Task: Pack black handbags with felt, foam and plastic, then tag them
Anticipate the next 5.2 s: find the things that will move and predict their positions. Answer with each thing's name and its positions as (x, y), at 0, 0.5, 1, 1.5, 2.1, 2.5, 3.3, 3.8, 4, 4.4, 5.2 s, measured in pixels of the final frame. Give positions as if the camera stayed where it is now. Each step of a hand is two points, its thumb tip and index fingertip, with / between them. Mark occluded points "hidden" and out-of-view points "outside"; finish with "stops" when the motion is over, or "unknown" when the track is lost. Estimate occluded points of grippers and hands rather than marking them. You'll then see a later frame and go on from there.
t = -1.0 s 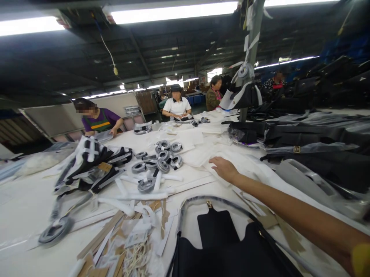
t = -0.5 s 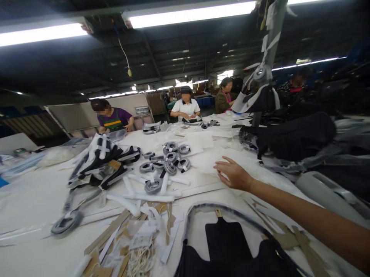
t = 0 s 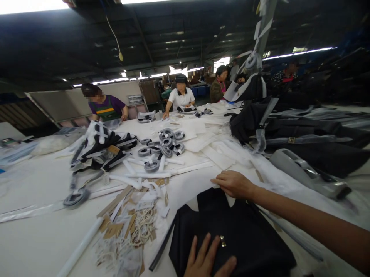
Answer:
black handbag with gold clasp: (227, 237) (217, 230) (220, 233) (220, 233) (220, 233) (220, 233) (220, 233) (220, 233) (220, 233) (220, 233) (216, 226)
translucent white foam sheet: (201, 189) (216, 234) (220, 233) (226, 229) (221, 233) (220, 234) (221, 235) (223, 236) (222, 235) (218, 222) (217, 226)
left hand: (226, 267)/(236, 260) outside/(234, 256) outside/(233, 260) unknown
right hand: (221, 184)/(212, 182) (262, 269)/(232, 246) (255, 273)/(228, 253) (260, 273)/(232, 253) (243, 265)/(223, 237) (243, 264)/(223, 242) (240, 261)/(224, 241) (249, 272)/(230, 241) (248, 252)/(234, 239) (231, 210)/(225, 202) unknown

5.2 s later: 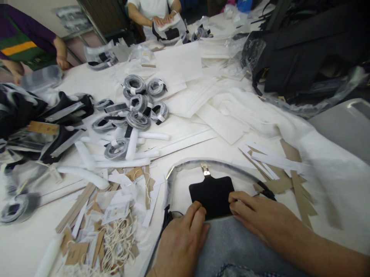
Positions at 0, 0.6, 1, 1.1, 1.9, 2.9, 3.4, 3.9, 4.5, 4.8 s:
black handbag with gold clasp: (223, 242) (232, 259) (235, 275) (235, 275) (235, 274) outside (234, 273) outside outside outside
translucent white foam sheet: (224, 248) (235, 266) outside outside outside outside stops
left hand: (205, 222)/(205, 212) outside/(234, 246) outside/(239, 253) outside/(239, 254) outside/(236, 256) outside outside outside outside outside

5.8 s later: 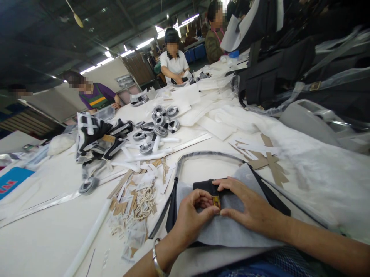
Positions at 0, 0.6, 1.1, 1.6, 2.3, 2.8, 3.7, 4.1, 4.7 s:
right hand: (222, 209)/(218, 190) (218, 198)/(215, 198) (218, 201)/(218, 203) (219, 198)/(220, 203) (218, 198)/(219, 202) (221, 203)/(224, 211) (218, 197)/(219, 201) stops

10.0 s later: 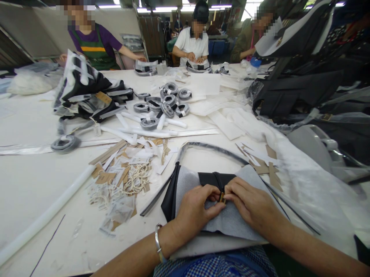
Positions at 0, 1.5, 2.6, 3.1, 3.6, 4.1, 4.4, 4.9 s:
black handbag with gold clasp: (221, 202) (229, 205) (233, 206) stops
left hand: (223, 206)/(220, 196) (223, 199)/(224, 186) (219, 188)/(220, 191) (219, 185)/(222, 186) (226, 188)/(227, 187) (227, 187)/(227, 192) (228, 187)/(224, 190) (222, 191)/(223, 194)
right hand: (228, 192)/(226, 198) (225, 202)/(224, 175) (229, 201)/(227, 182) (230, 200)/(229, 174) (228, 199)/(228, 175) (226, 200)/(226, 178) (227, 201)/(226, 179) (230, 199)/(227, 178)

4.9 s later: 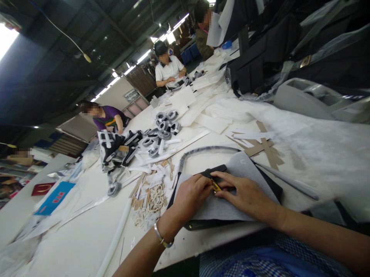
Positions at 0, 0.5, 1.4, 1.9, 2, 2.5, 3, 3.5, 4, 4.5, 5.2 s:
black handbag with gold clasp: (222, 194) (221, 194) (221, 195) (217, 197) (217, 197) (216, 199) (217, 198) (219, 198) stops
left hand: (209, 186)/(210, 188) (208, 183)/(210, 184) (209, 188)/(212, 180) (207, 183)/(208, 178) (206, 182)/(208, 178) (205, 181)/(208, 179) (202, 188)/(205, 192) (204, 184)/(208, 186) (208, 187)/(210, 188) (209, 187)/(209, 189) (210, 183)/(211, 186)
right hand: (218, 191)/(211, 173) (218, 192)/(211, 174) (218, 188)/(209, 173) (211, 180)/(204, 174) (210, 178)/(204, 175) (209, 178)/(204, 179) (211, 181)/(208, 183) (212, 183)/(208, 184) (213, 184)/(208, 185) (212, 192)/(210, 189) (215, 189)/(207, 177)

